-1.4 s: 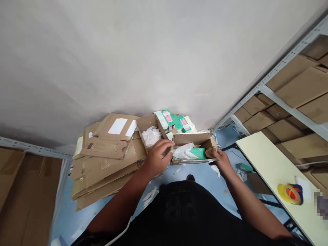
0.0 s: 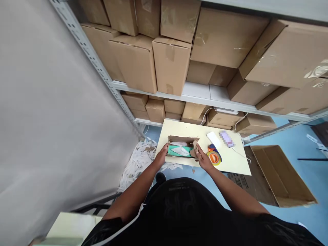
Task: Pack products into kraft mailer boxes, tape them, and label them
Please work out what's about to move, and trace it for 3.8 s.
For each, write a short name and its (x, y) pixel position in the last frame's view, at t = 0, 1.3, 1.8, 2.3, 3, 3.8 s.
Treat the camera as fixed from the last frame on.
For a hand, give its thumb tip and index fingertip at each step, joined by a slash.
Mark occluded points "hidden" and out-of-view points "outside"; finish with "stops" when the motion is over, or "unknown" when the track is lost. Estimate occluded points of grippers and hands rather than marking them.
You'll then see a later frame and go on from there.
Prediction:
small kraft mailer box: (182, 148) (185, 140) (185, 142) (186, 141) (183, 144) (183, 144)
blue and orange tape dispenser with yellow roll: (214, 155) (214, 155) (212, 156) (210, 146) (188, 140) (187, 141)
left hand: (167, 147)/(169, 143) (176, 135)/(174, 138) (178, 142)/(181, 143) (181, 138)/(180, 140) (180, 133)/(180, 138) (179, 137)/(180, 140)
right hand: (197, 152)/(197, 144) (195, 145)/(197, 140) (215, 155)/(219, 155) (214, 144)/(214, 138) (195, 142)/(190, 132) (193, 142)/(189, 133)

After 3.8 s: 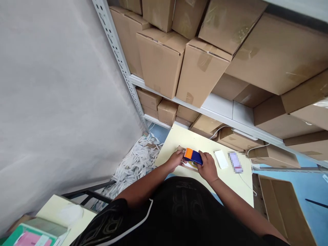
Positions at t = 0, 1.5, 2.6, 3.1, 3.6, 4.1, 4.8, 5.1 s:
blue and orange tape dispenser with yellow roll: (193, 158) (195, 157) (194, 158) (201, 159) (200, 158) (210, 161) (215, 180) (216, 176)
left hand: (186, 152)/(186, 155) (186, 152)/(185, 156) (182, 161)/(185, 149) (182, 158)/(185, 147) (181, 149)/(179, 147) (179, 148)/(177, 152) (181, 148)/(179, 152) (179, 149)/(178, 146)
right hand: (199, 162)/(198, 151) (201, 163)/(199, 150) (200, 165)/(197, 152) (208, 166)/(204, 153) (204, 165)/(203, 153) (217, 169)/(214, 156) (216, 179)/(214, 170) (219, 177)/(218, 171)

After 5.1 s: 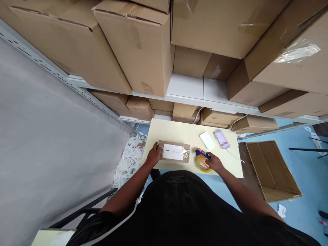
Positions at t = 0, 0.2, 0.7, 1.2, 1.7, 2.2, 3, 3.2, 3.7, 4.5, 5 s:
small kraft mailer box: (174, 152) (173, 153) (174, 146) (173, 138) (173, 137) (173, 137) (173, 137) (173, 137) (173, 137) (170, 138) (170, 137)
blue and orange tape dispenser with yellow roll: (203, 161) (198, 157) (201, 156) (197, 157) (198, 156) (191, 161) (206, 166) (209, 164) (203, 165) (185, 158) (187, 143)
left hand: (160, 146)/(159, 143) (160, 154)/(159, 144) (164, 150)/(160, 143) (160, 136)/(159, 138) (160, 155)/(160, 154) (180, 154)/(180, 160) (197, 157)/(198, 161) (200, 156)/(198, 158) (195, 141)/(193, 140) (166, 149)/(164, 137) (172, 154)/(172, 139)
right hand: (207, 161)/(206, 154) (201, 157)/(201, 155) (187, 152)/(188, 148) (197, 152)/(199, 149) (201, 155)/(202, 154) (197, 162)/(198, 151) (208, 169)/(209, 158) (211, 168)/(210, 155) (205, 168)/(205, 159) (186, 160)/(187, 155) (189, 148)/(189, 142)

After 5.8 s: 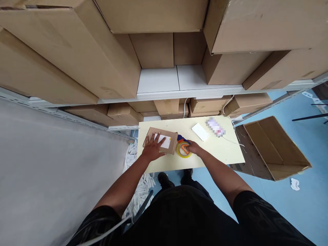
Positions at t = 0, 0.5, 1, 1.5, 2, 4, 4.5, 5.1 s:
small kraft mailer box: (161, 141) (166, 140) (160, 139) (154, 145) (154, 142) (156, 148) (155, 148) (168, 139)
blue and orange tape dispenser with yellow roll: (183, 146) (180, 152) (179, 150) (176, 146) (188, 169) hidden (170, 79) (170, 79)
left hand: (165, 154)/(166, 139) (176, 154)/(167, 139) (171, 153)/(169, 140) (164, 162)/(166, 147) (166, 151)/(164, 138) (145, 166)/(141, 156) (146, 162)/(144, 152) (159, 146)/(157, 141)
right hand: (188, 149)/(185, 142) (180, 158)/(181, 152) (181, 154)/(180, 147) (179, 149)/(177, 143) (190, 170)/(186, 158) unknown

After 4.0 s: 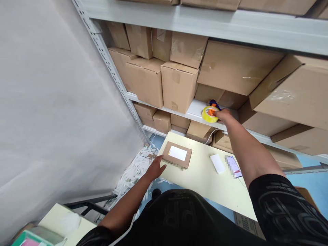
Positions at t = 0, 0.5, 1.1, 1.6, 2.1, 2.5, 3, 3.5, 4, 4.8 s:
small kraft mailer box: (177, 155) (175, 155) (188, 153) stops
white shipping label: (217, 163) (217, 163) (217, 163) (217, 163) (217, 163) (217, 163) (216, 162) (221, 163) (232, 176) (243, 176)
left hand: (164, 165)/(163, 156) (164, 163)/(165, 155) (181, 155)/(180, 150) (218, 171)/(217, 169) (218, 170)/(216, 168) (220, 165)/(217, 162) (215, 157)/(213, 154) (220, 156)/(217, 157) (227, 171)/(230, 170) (231, 165)/(229, 170)

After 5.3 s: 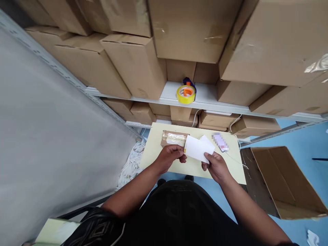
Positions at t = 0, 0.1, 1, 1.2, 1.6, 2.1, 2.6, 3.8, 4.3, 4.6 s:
white shipping label: (199, 149) (190, 154) (155, 181) (157, 181) (160, 181) (162, 181) (162, 178) (163, 176) (164, 157) (169, 152)
left hand: (184, 152)/(183, 154) (172, 152)/(173, 157) (122, 179)/(126, 179) (125, 178)/(128, 179) (131, 179)/(133, 179) (135, 177)/(139, 178) (135, 175)/(138, 176) (139, 173)/(142, 173) (142, 159)/(144, 162) (144, 165)/(149, 167)
right hand: (205, 153)/(203, 156) (196, 156)/(195, 159) (162, 178)/(166, 181) (163, 177)/(167, 181) (166, 177)/(170, 181) (169, 176)/(173, 182) (169, 174)/(173, 179) (168, 171)/(172, 177) (174, 166)/(170, 167) (151, 166)/(154, 164)

